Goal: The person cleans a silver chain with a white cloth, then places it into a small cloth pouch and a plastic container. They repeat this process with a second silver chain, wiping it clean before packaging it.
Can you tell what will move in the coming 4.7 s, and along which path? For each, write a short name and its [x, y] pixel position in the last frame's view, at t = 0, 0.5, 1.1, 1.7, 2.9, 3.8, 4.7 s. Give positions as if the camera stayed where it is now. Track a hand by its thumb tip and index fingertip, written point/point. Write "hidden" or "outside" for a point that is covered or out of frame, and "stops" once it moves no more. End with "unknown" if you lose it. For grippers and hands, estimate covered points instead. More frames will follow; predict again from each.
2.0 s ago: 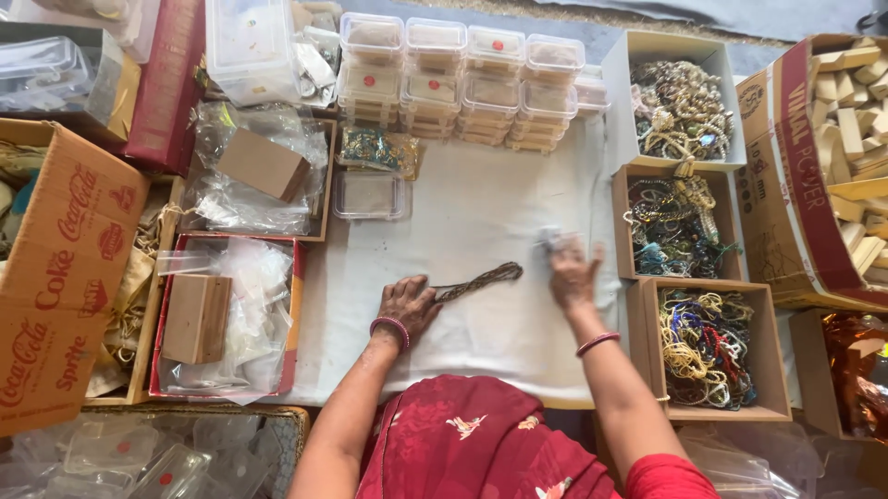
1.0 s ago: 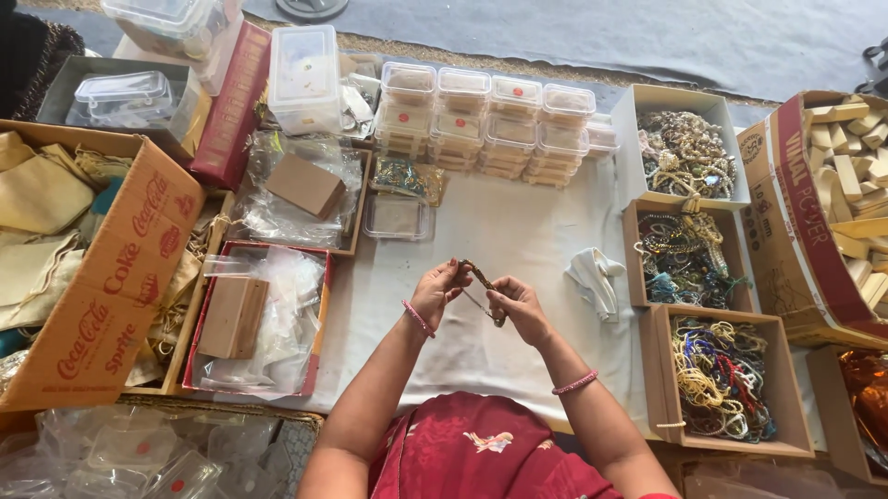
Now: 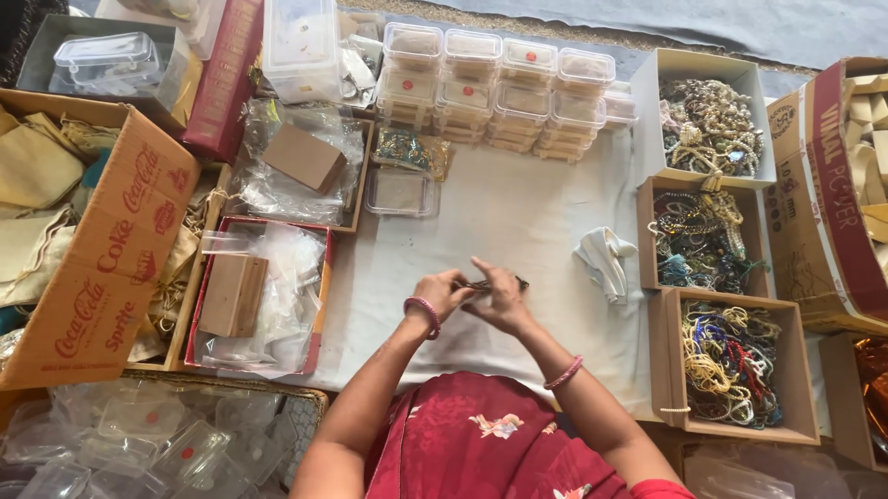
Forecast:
dark beaded chain: [483, 286] [469, 294] [484, 283] [472, 290] [492, 282] [505, 277] [475, 305]
left hand: [470, 287]/[464, 283] [477, 301]/[476, 275] [470, 269]/[479, 283] [465, 283]/[465, 292] [487, 288]/[483, 265] [344, 288]/[325, 279] [463, 294]/[460, 276]
right hand: [463, 303]/[475, 261] [477, 298]/[474, 291] [489, 288]/[495, 285] [473, 288]/[469, 284] [503, 268]/[487, 268] [514, 264]/[504, 267] [477, 286]/[466, 283]

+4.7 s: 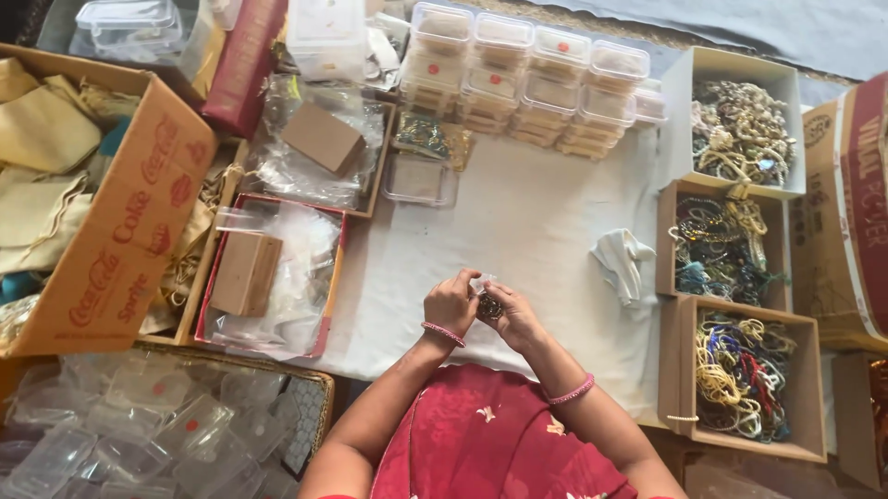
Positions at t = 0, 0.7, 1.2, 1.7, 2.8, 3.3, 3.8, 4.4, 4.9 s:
dark beaded chain: [488, 305] [489, 303] [490, 301] [497, 290] [487, 303] [484, 303] [490, 280] [484, 294] [471, 289]
small clear plastic bag: [480, 287] [486, 294] [489, 300] [496, 290] [487, 303] [484, 303] [487, 285] [484, 294] [471, 289]
left hand: [478, 294]/[477, 275] [486, 303]/[486, 283] [493, 322]/[491, 281] [505, 310]/[493, 272] [497, 303]/[498, 278] [495, 303]/[501, 278] [501, 296]/[488, 260] [492, 296]/[499, 255] [486, 295]/[473, 248]
right hand: [492, 286]/[482, 282] [490, 290]/[482, 287] [487, 295]/[487, 295] [492, 288]/[491, 289] [494, 307]/[487, 301] [489, 302]/[485, 289] [483, 296]/[494, 258] [482, 296]/[484, 288] [479, 299]/[483, 290]

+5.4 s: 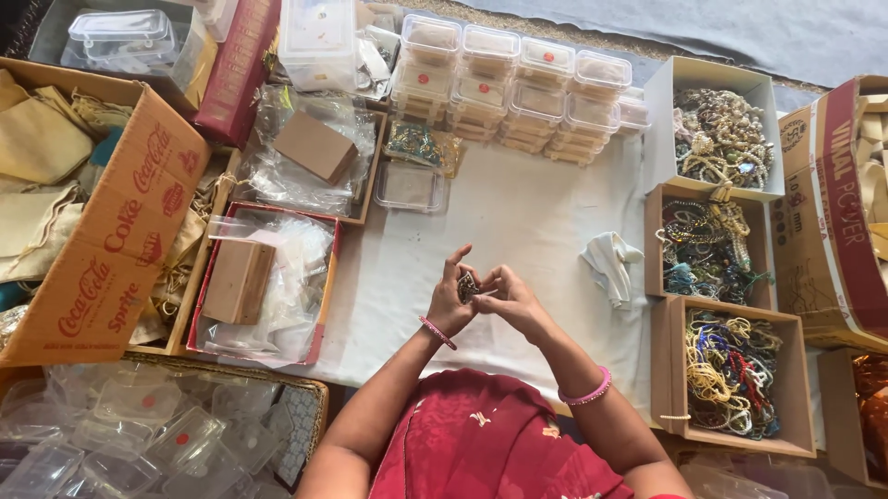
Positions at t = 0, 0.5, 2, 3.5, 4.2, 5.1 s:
dark beaded chain: [468, 287] [474, 301] [469, 298] [474, 299] [477, 292] [487, 292]
small clear plastic bag: [468, 287] [474, 301] [469, 297] [474, 296] [477, 290] [487, 291]
left hand: [482, 296]/[467, 245] [474, 313]/[481, 261] [478, 316]/[465, 253] [492, 310]/[489, 293] [475, 283]/[474, 282] [479, 293]/[475, 289]
right hand: [477, 296]/[483, 285] [478, 287]/[483, 288] [476, 320]/[475, 307] [475, 313]/[478, 302] [482, 297]/[481, 288] [500, 288]/[502, 284]

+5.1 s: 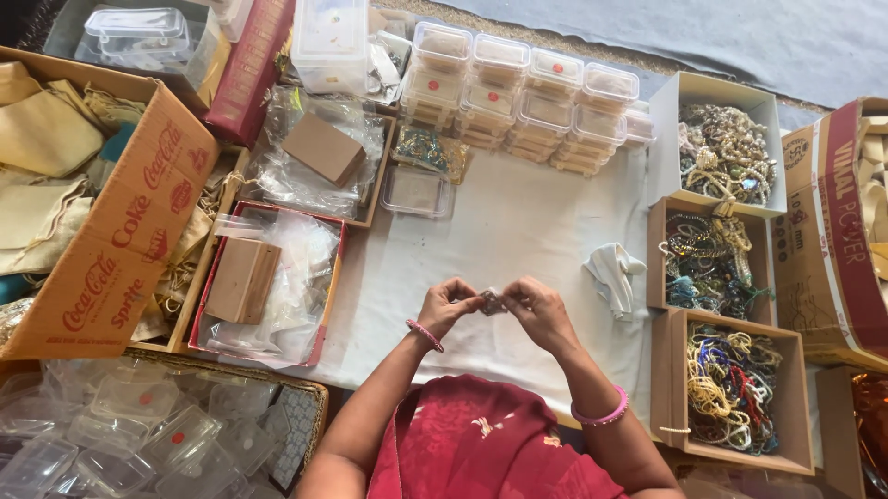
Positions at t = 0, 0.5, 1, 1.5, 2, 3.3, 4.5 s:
dark beaded chain: [491, 302] [502, 295] [510, 292] [511, 293] [511, 298] [508, 302] [489, 301]
small clear plastic bag: [491, 301] [502, 293] [510, 289] [513, 290] [513, 295] [510, 300] [490, 302]
small beige cloth pouch: hidden hidden hidden hidden hidden [19, 203] [474, 262]
left hand: [483, 303]/[479, 299] [453, 275]/[449, 280] [297, 259]/[284, 254] [184, 268]/[188, 274] [188, 266]/[165, 299] [64, 172]/[62, 203] [466, 298]/[475, 276]
right hand: [505, 298]/[506, 295] [500, 297]/[506, 274] [515, 289]/[521, 267] [526, 286]/[527, 277] [528, 293]/[527, 282] [521, 300]/[522, 289] [499, 305]/[502, 298]

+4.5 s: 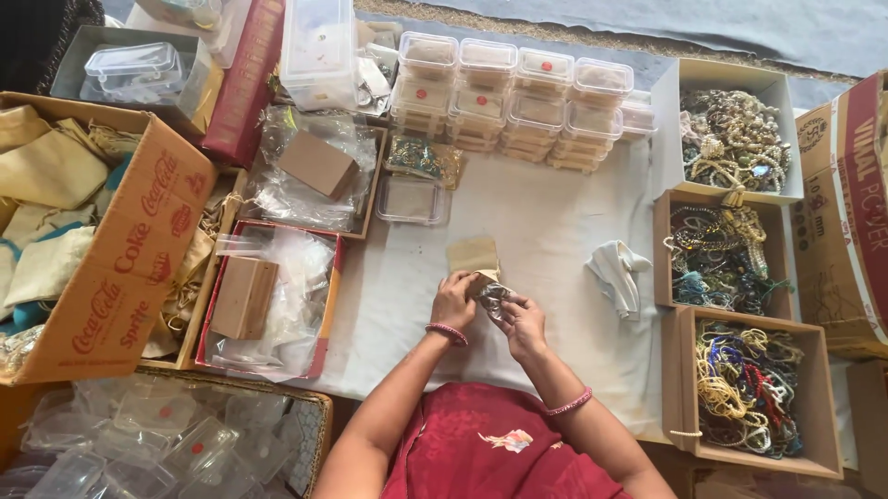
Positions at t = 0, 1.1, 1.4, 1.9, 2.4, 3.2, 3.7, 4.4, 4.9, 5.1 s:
small beige cloth pouch: [475, 261] [476, 281] [483, 292] [485, 287] [485, 287] [488, 303] [487, 303] [482, 285] [489, 272] [489, 272]
left hand: [469, 297]/[477, 275] [452, 281]/[473, 270] [465, 284]/[482, 280] [466, 311]/[472, 308] [477, 315]/[477, 308] [472, 314]/[481, 303] [473, 297]/[476, 286] [300, 329]/[269, 327] [264, 467]/[227, 483] [259, 488]/[230, 486]
right hand: [504, 302]/[507, 296] [483, 303]/[490, 281] [495, 303]/[498, 292] [508, 314]/[505, 307] [492, 316]/[486, 313] [506, 318]/[504, 308] [501, 298]/[501, 281] [486, 280]/[482, 280] [498, 264]/[490, 266] [497, 265]/[490, 266]

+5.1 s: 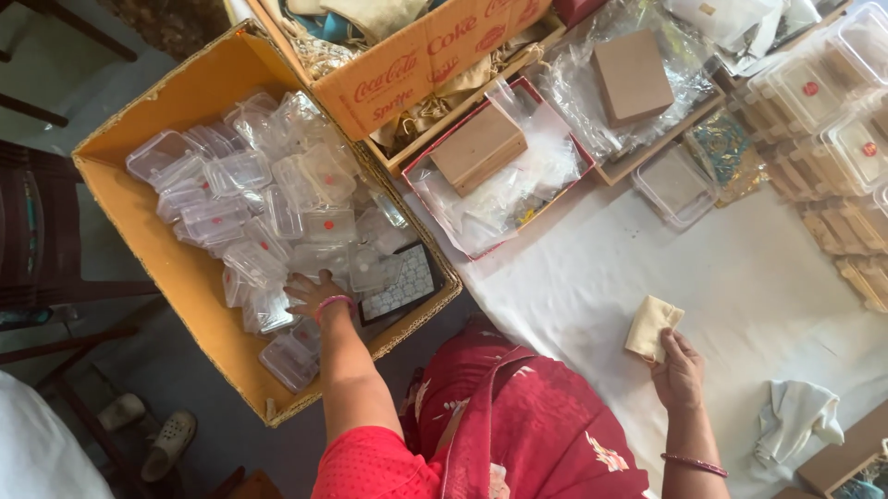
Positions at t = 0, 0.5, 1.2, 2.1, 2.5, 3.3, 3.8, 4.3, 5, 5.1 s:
small beige cloth pouch: [653, 328] [650, 345] [619, 383] [641, 342] [649, 344] [649, 343] hidden hidden hidden hidden
small clear lidded plastic container: hidden [413, 248] [677, 352] [657, 340] [665, 341] [652, 344] [654, 332] [887, 404] outside outside
left hand: [339, 292]/[324, 272] [389, 270]/[389, 205] [646, 363]/[663, 323] [635, 311]/[636, 314] [618, 352]/[621, 341] [613, 348]/[639, 334] [617, 355]/[664, 308] [628, 351]/[654, 310] [597, 319]/[606, 317] [597, 320]/[607, 318]
right hand: [670, 332]/[659, 324] [671, 350]/[658, 341] [623, 388]/[629, 380] [643, 360]/[644, 352] [620, 366]/[635, 354] [628, 373]/[648, 359] [625, 348]/[679, 326] [853, 417]/outside [862, 385]/outside [852, 377]/outside

